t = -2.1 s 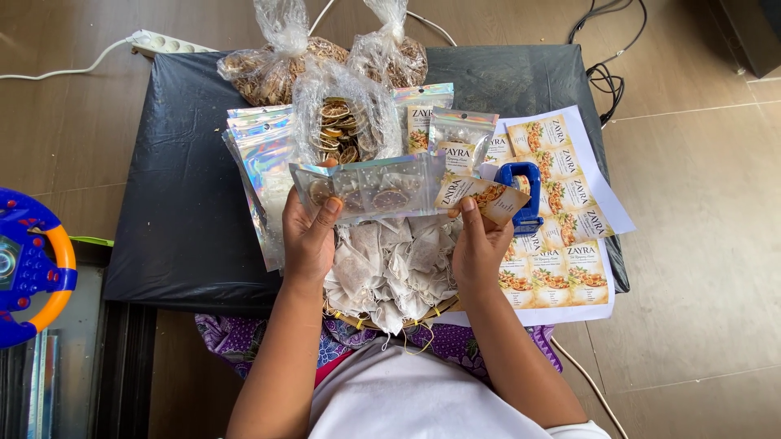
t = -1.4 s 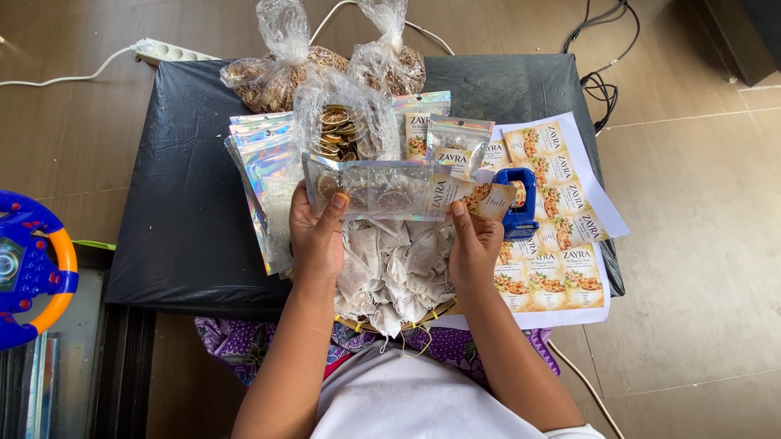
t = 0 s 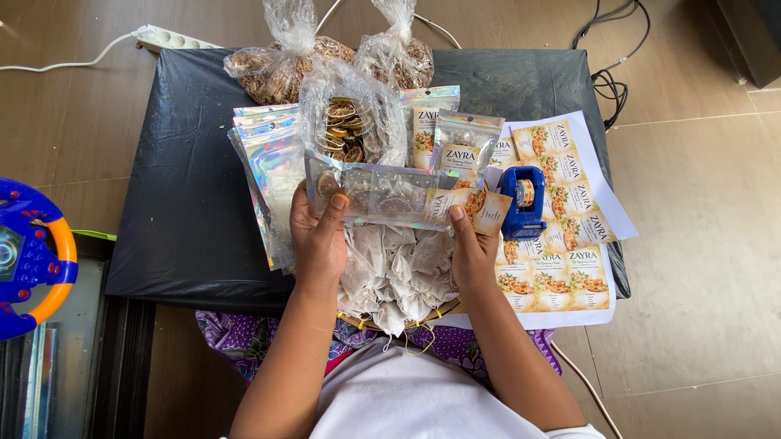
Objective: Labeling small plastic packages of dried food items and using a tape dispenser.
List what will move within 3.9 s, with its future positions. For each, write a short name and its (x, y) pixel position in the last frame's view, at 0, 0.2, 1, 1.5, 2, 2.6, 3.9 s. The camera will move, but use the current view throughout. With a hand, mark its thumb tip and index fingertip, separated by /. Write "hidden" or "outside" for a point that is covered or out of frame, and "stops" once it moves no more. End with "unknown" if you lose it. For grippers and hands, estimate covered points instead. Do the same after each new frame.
small ZAYRA paper label: (469, 209) (467, 207) (454, 204) (443, 205) (430, 202) (430, 201) (418, 203)
left hand: (342, 196)/(325, 182) (341, 196)/(324, 182) (348, 198)/(331, 184) (347, 200)/(330, 186) (348, 200)/(330, 188) (349, 199)/(332, 187) (358, 200)/(340, 185)
right hand: (452, 211)/(476, 183) (450, 220)/(473, 191) (429, 212)/(448, 201) (431, 211)/(445, 214) (431, 216)/(448, 212) (465, 201)/(455, 205) (430, 211)/(459, 189)

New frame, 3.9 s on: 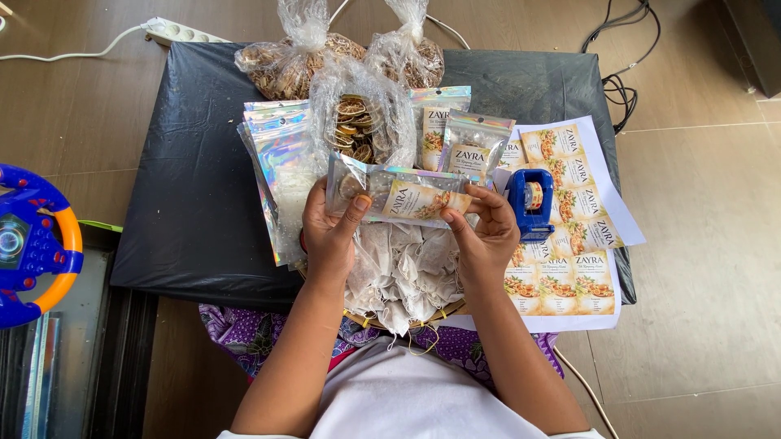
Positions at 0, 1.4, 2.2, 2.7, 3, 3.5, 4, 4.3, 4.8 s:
small ZAYRA paper label: (428, 202) (419, 203) (409, 200) (401, 200) (405, 202) (403, 204) (405, 204) (405, 208) (410, 204)
left hand: (368, 197)/(350, 182) (371, 203)/(350, 193) (349, 190)/(351, 191) (346, 189)/(348, 186) (347, 190)/(348, 187) (339, 192)/(341, 186) (335, 191)/(335, 185) (332, 192)/(332, 187) (374, 207)/(347, 177)
right hand: (439, 211)/(469, 190) (430, 217)/(455, 212) (438, 209)/(445, 208) (430, 216)/(441, 210) (431, 214)/(444, 213) (428, 220)/(442, 219) (430, 216)/(436, 216) (424, 217)/(434, 218) (430, 211)/(439, 209)

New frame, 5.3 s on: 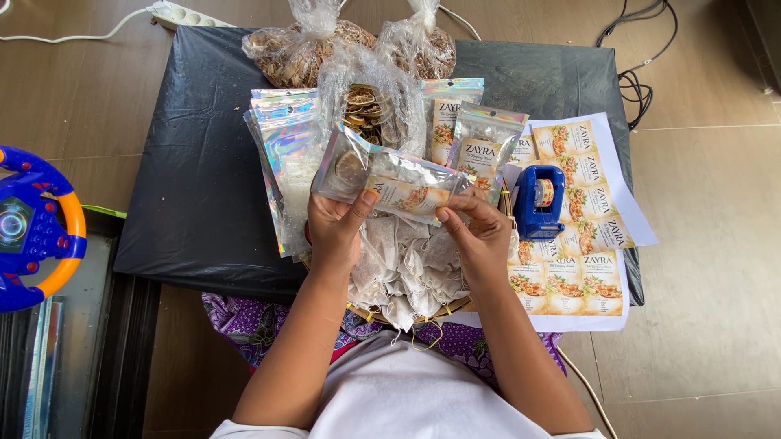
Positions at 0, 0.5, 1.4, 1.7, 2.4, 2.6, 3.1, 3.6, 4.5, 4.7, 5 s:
clear holographic zip pouch with dried citrus slices: (389, 179) (391, 182) (368, 170) (374, 177) (369, 174) (374, 187) (389, 172) (363, 172) (361, 173) (366, 175) (367, 176)
small ZAYRA paper label: (408, 196) (414, 202) (384, 193) (393, 197) (406, 202) (416, 202) (448, 194) (493, 205) (458, 216) (448, 219) (445, 222)
left hand: (375, 192)/(349, 158) (384, 201)/(352, 158) (398, 200)/(361, 159) (400, 208)/(371, 166) (385, 202)/(360, 162) (352, 203)/(342, 162) (357, 222)/(355, 161) (358, 194)/(356, 174) (357, 195)/(347, 170) (363, 198)/(352, 171) (367, 197)/(355, 167)
right hand: (435, 209)/(442, 203) (435, 213)/(451, 214) (413, 214)/(418, 215) (421, 217)/(433, 214) (436, 219)/(452, 217) (439, 209)/(459, 199) (455, 193)/(473, 197) (507, 194)/(522, 183) (451, 204)/(468, 177) (436, 207)/(443, 199) (441, 212)/(453, 192)

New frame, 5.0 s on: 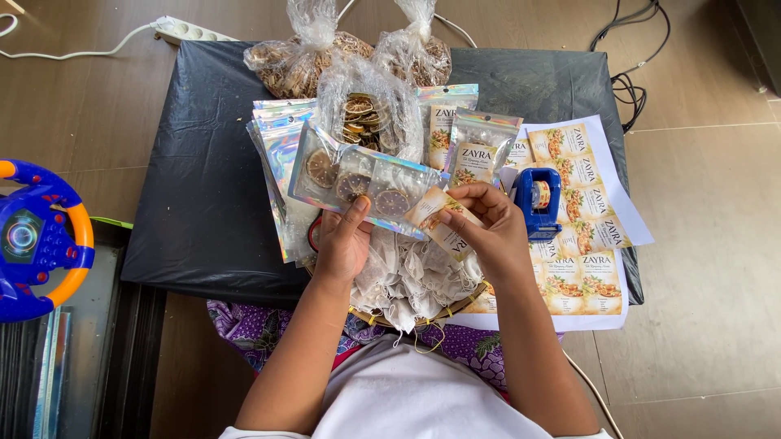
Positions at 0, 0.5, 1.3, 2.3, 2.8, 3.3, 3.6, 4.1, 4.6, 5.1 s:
clear holographic zip pouch with dried citrus slices: (366, 182) (373, 185) (394, 190) (405, 189) (405, 190) (405, 184) (400, 182) (397, 184) (402, 186) (402, 187)
small ZAYRA paper label: (443, 224) (455, 211) (458, 198) (449, 199) (440, 202) (431, 193) (426, 189) (431, 191) (432, 196) (429, 201)
left hand: (366, 202)/(354, 173) (372, 210)/(360, 185) (399, 221)/(376, 185) (348, 190)/(342, 174) (351, 187)/(344, 172) (353, 187)/(347, 170) (346, 186)/(341, 168) (344, 185)/(338, 169) (351, 185)/(345, 169) (351, 187)/(348, 171)
right hand: (439, 215)/(450, 195) (455, 200)/(461, 180) (435, 207)/(471, 183) (447, 206)/(496, 178) (440, 205)/(488, 182) (440, 201)/(487, 176) (457, 194)/(463, 190) (450, 200)/(463, 193) (441, 204)/(462, 201) (444, 202)/(457, 204)

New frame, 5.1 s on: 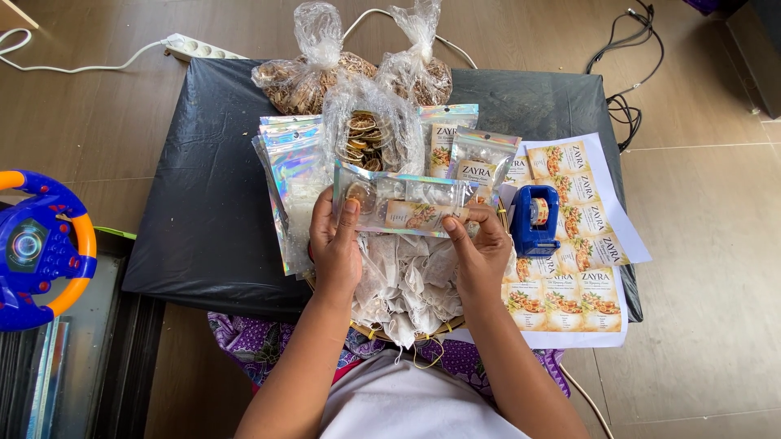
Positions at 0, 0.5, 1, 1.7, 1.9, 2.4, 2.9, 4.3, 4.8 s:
small ZAYRA paper label: (427, 217) (422, 215) (430, 214) (420, 211) (423, 212) (420, 213) (416, 213) (406, 213) (405, 214)
right hand: (443, 218)/(455, 220) (450, 218)/(454, 216) (452, 215)/(462, 215) (437, 219)/(465, 206) (435, 220)/(469, 210) (439, 220)/(469, 212) (435, 220)/(456, 216) stops

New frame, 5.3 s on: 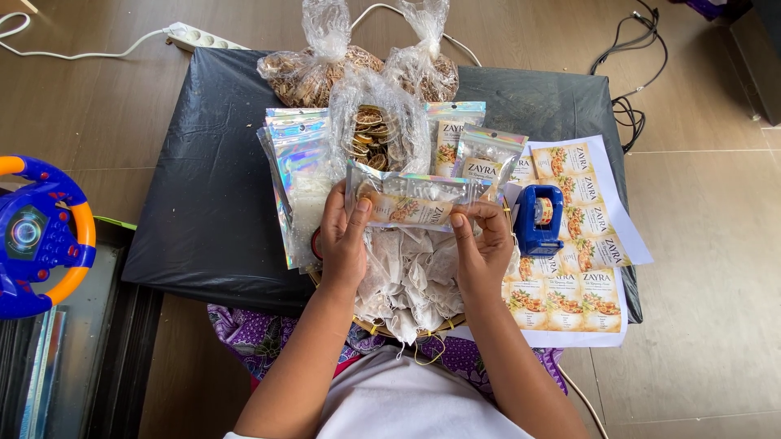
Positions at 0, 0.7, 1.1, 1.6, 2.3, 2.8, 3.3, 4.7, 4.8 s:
left hand: (365, 200)/(361, 182) (379, 208)/(370, 183) (378, 202)/(368, 181) (382, 205)/(370, 181) (376, 202)/(365, 182) (381, 203)/(371, 182) (367, 195)/(372, 186) (359, 193)/(363, 181) (358, 192)/(361, 179)
right hand: (451, 213)/(458, 214) (447, 219)/(452, 217) (435, 221)/(448, 215) (436, 221)/(449, 221) (435, 216)/(447, 219) (443, 220)/(457, 221) (444, 210)/(456, 213) stops

